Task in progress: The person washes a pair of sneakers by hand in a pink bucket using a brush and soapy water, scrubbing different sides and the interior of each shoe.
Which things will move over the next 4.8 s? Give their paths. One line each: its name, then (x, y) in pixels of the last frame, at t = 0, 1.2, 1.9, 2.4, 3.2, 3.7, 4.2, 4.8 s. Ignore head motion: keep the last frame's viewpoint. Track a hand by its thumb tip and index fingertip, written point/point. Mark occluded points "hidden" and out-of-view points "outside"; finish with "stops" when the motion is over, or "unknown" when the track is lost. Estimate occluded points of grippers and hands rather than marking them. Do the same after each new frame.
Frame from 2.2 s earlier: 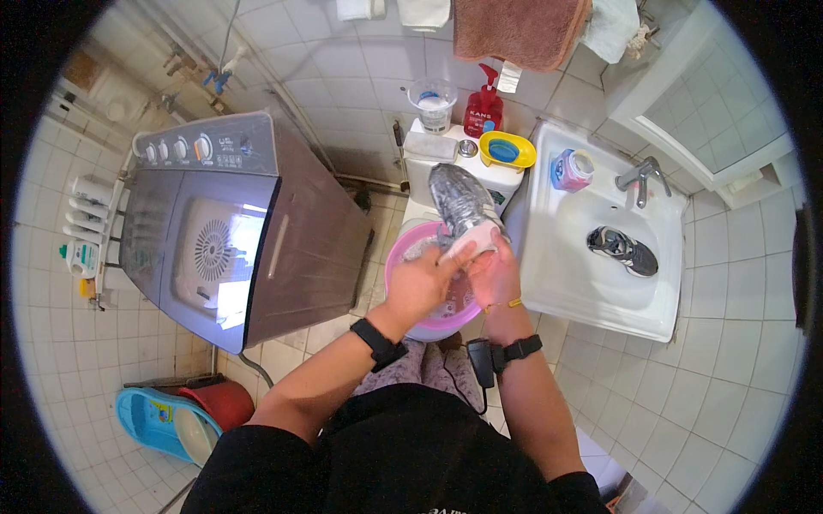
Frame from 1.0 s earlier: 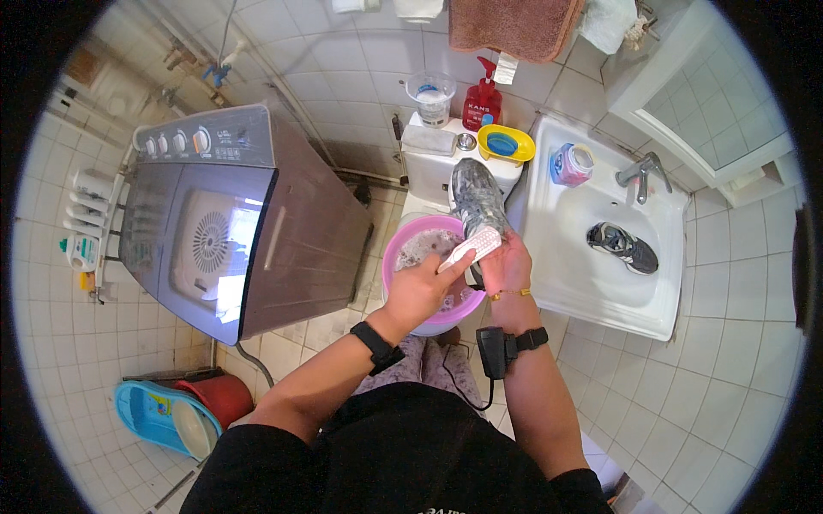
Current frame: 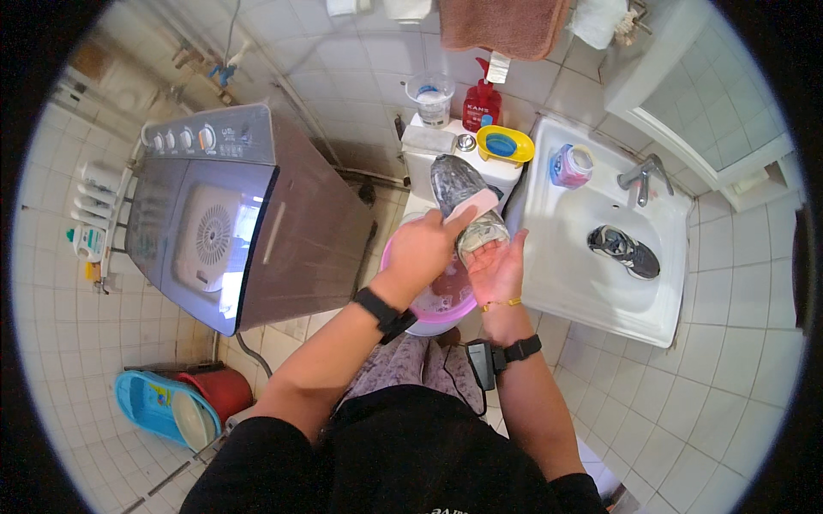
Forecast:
gray sneaker with white stripes: (468, 208) (454, 234) (455, 225) (457, 231) (456, 249) (464, 250) (460, 250) (452, 247)
pink scrub brush: (472, 208) (444, 194) (429, 226) (435, 220) (432, 204) (441, 218) (436, 210) (445, 190)
left hand: (449, 237)/(475, 211) (423, 223)/(447, 192) (408, 250)/(431, 222) (421, 246)/(433, 218) (423, 226)/(435, 198) (419, 244)/(439, 217) (415, 237)/(432, 209) (427, 214)/(444, 185)
right hand: (526, 227)/(489, 212) (466, 246)/(459, 241) (470, 240)/(459, 231) (471, 239)/(460, 232) (471, 259)/(460, 254) (479, 259)/(467, 252) (474, 260)/(464, 252) (472, 257)/(461, 250)

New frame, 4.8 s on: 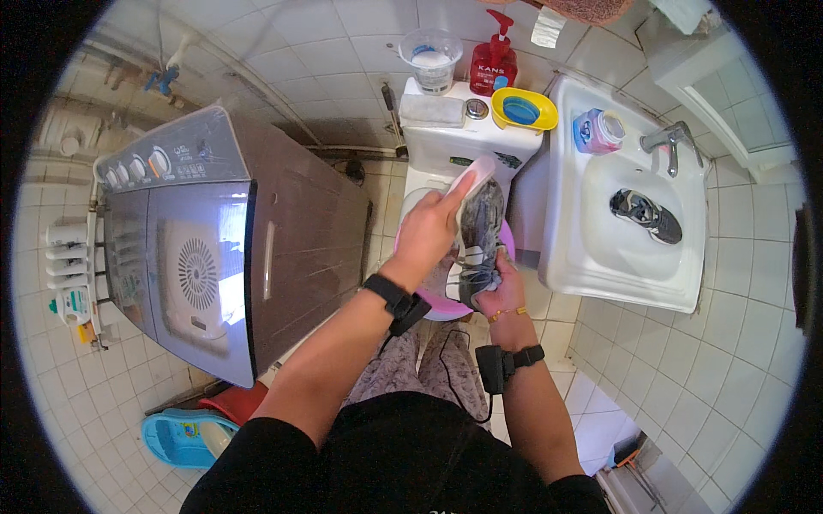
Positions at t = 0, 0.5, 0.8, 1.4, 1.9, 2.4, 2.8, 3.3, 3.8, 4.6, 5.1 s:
gray sneaker with white stripes: (478, 236) (477, 240) (480, 237) (479, 230) (475, 227) (467, 239) (473, 236) (471, 241) (474, 225) (480, 219) (477, 226)
pink scrub brush: (471, 179) (450, 205) (450, 241) (476, 221) (474, 215) (442, 183) (466, 211) (457, 216) (482, 227) (490, 249) (470, 212)
left hand: (451, 209)/(471, 173) (439, 240)/(447, 200) (439, 274)/(447, 239) (445, 252)/(477, 221) (446, 235)/(479, 211) (423, 211)/(447, 184) (436, 234)/(464, 208) (428, 244)/(455, 216) (452, 246)/(483, 222) (457, 267)/(491, 245) (440, 237)/(472, 208)

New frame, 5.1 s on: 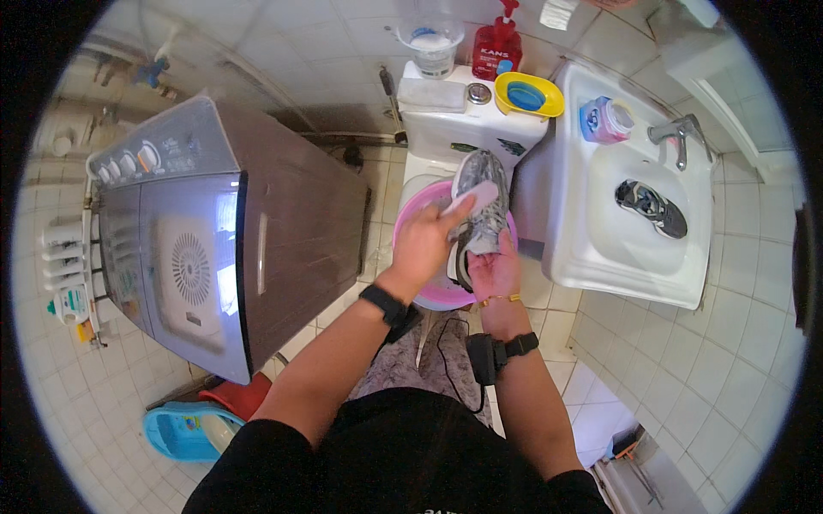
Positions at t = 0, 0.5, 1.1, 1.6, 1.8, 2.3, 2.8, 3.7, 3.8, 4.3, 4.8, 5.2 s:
gray sneaker with white stripes: (480, 216) (473, 228) (469, 238) (470, 240) (485, 234) (479, 234) (472, 225) (467, 230) (464, 230) (457, 225) stops
pink scrub brush: (472, 202) (475, 200) (467, 184) (466, 190) (460, 246) (446, 243) (436, 227) (442, 242) (440, 233) (442, 220) (454, 241) (431, 229)
left hand: (441, 228)/(475, 198) (447, 226)/(477, 196) (443, 213)/(467, 182) (445, 222)/(462, 187) (435, 279)/(457, 248) (452, 262)/(451, 250) (451, 245)/(444, 237) (428, 261)/(438, 239) (428, 253)/(437, 231) (435, 238)/(443, 219) (444, 255)/(453, 232) (418, 249)/(432, 227)
right hand: (508, 228)/(496, 215) (488, 233)/(487, 230) (485, 236)/(487, 241) (485, 241)/(486, 243) (504, 237)/(504, 238) (508, 236)/(504, 231) (460, 253)/(461, 249) (452, 259)/(457, 253) (445, 255)/(446, 249) (436, 256)/(435, 241) (436, 258)/(434, 242) (442, 250)/(444, 236)

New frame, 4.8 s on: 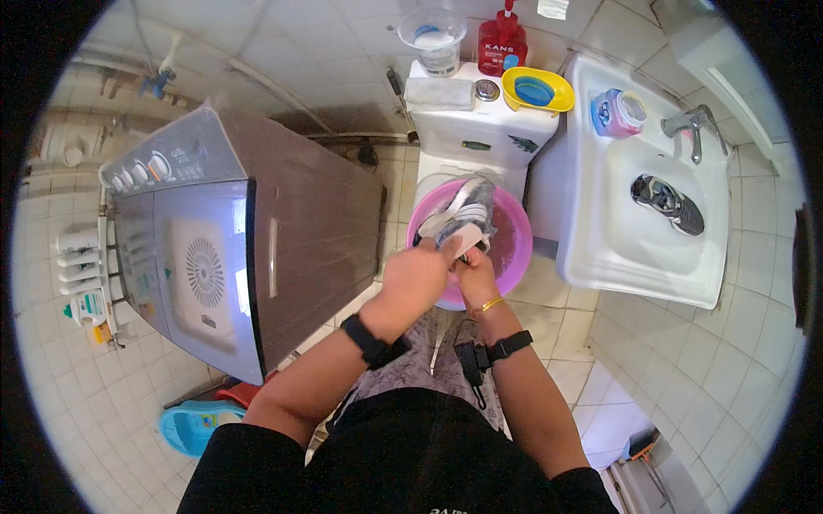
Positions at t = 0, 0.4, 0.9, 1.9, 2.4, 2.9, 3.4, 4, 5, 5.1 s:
gray sneaker with white stripes: (464, 220) (468, 222) (463, 222) (463, 229) (478, 230) (488, 245) (477, 255) (494, 252) (481, 257) (480, 252)
pink scrub brush: (460, 240) (437, 229) (434, 205) (427, 199) (444, 205) (477, 226) (473, 225) (474, 219) (461, 212) (449, 204)
left hand: (450, 256)/(460, 231) (424, 250)/(437, 227) (424, 230)/(436, 209) (423, 224)/(434, 194) (449, 233)/(457, 201) (450, 241)/(463, 213) (459, 238)/(473, 218) (455, 236)/(473, 217) (453, 219)/(459, 206) (450, 214)/(455, 201)
right hand: (444, 258)/(442, 242) (449, 250)/(452, 235) (448, 243)/(455, 230) (485, 233)/(480, 225) (495, 233)/(493, 226) (500, 240)/(492, 236) (493, 250)/(487, 244) (523, 245)/(501, 244) (514, 250)/(493, 250) (517, 252)/(496, 251)

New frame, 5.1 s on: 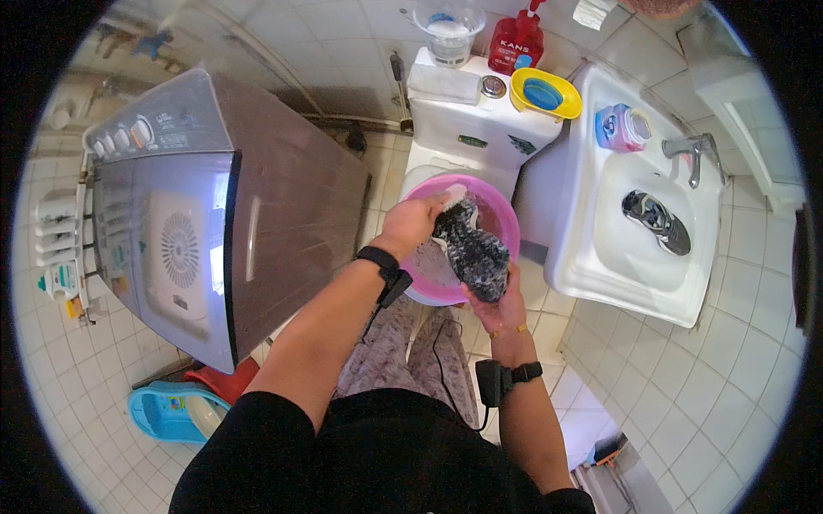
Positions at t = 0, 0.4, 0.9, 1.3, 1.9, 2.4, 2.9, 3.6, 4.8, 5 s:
gray sneaker with white stripes: (473, 252) (486, 251) (480, 250) (483, 248) (483, 245) (493, 248) (483, 243) (478, 214) (486, 219) (493, 223)
pink scrub brush: (446, 199) (452, 215) (453, 210) (458, 197) (437, 204) (461, 215) (450, 208) (488, 226) (478, 218) (445, 213)
left hand: (447, 210)/(453, 197) (436, 226)/(449, 213) (440, 222)/(451, 207) (447, 206)/(461, 192) (428, 220)/(438, 203) (443, 240)/(458, 217) (434, 234)/(447, 212) (468, 250)/(492, 227) (457, 251)/(473, 220) (442, 239)/(445, 209)
right hand: (511, 256)/(489, 253) (521, 251)/(498, 246) (517, 254)/(493, 250) (521, 255)/(498, 250) (524, 255)/(499, 249) (525, 249)/(500, 244) (516, 244)/(494, 238) (508, 227)/(490, 218) (509, 226)/(499, 215) (525, 234)/(511, 224)

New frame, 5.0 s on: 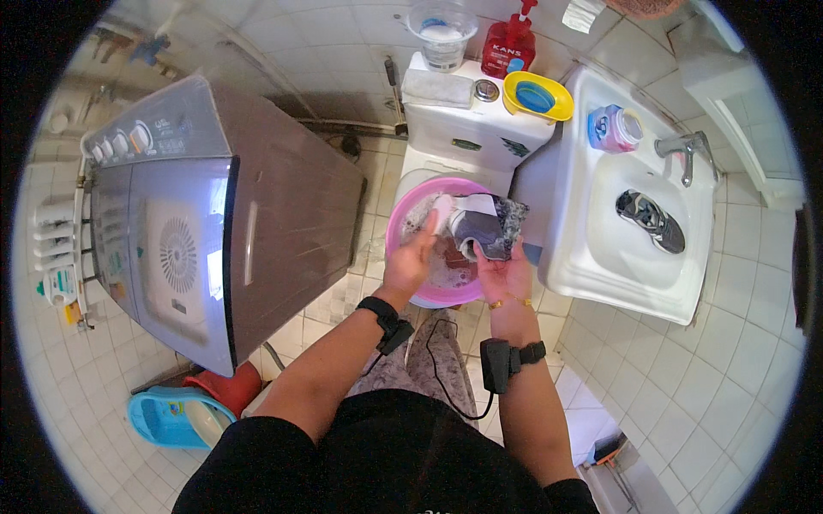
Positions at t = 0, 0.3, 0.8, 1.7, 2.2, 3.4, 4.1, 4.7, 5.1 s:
gray sneaker with white stripes: (487, 225) (483, 226) (486, 235) (480, 238) (494, 235) (489, 238) (487, 233) (458, 240) (448, 252)
pink scrub brush: (440, 216) (461, 202) (454, 201) (441, 204) (452, 195) (461, 204) (423, 197) (433, 229) (434, 238)
left hand: (437, 242)/(440, 212) (456, 232)/(460, 199) (447, 231)/(452, 200) (436, 233)/(446, 201) (446, 230)/(454, 194) (447, 239)/(461, 203) (416, 226)/(420, 195) (420, 241)/(428, 228) (422, 254)/(433, 240)
right hand: (519, 236)/(505, 226) (518, 241)/(507, 227) (509, 250)/(501, 233) (507, 254)/(497, 238) (512, 251)/(504, 233) (505, 259)/(497, 242) (515, 249)/(503, 236) (451, 261)/(449, 257) (450, 280)/(450, 274)

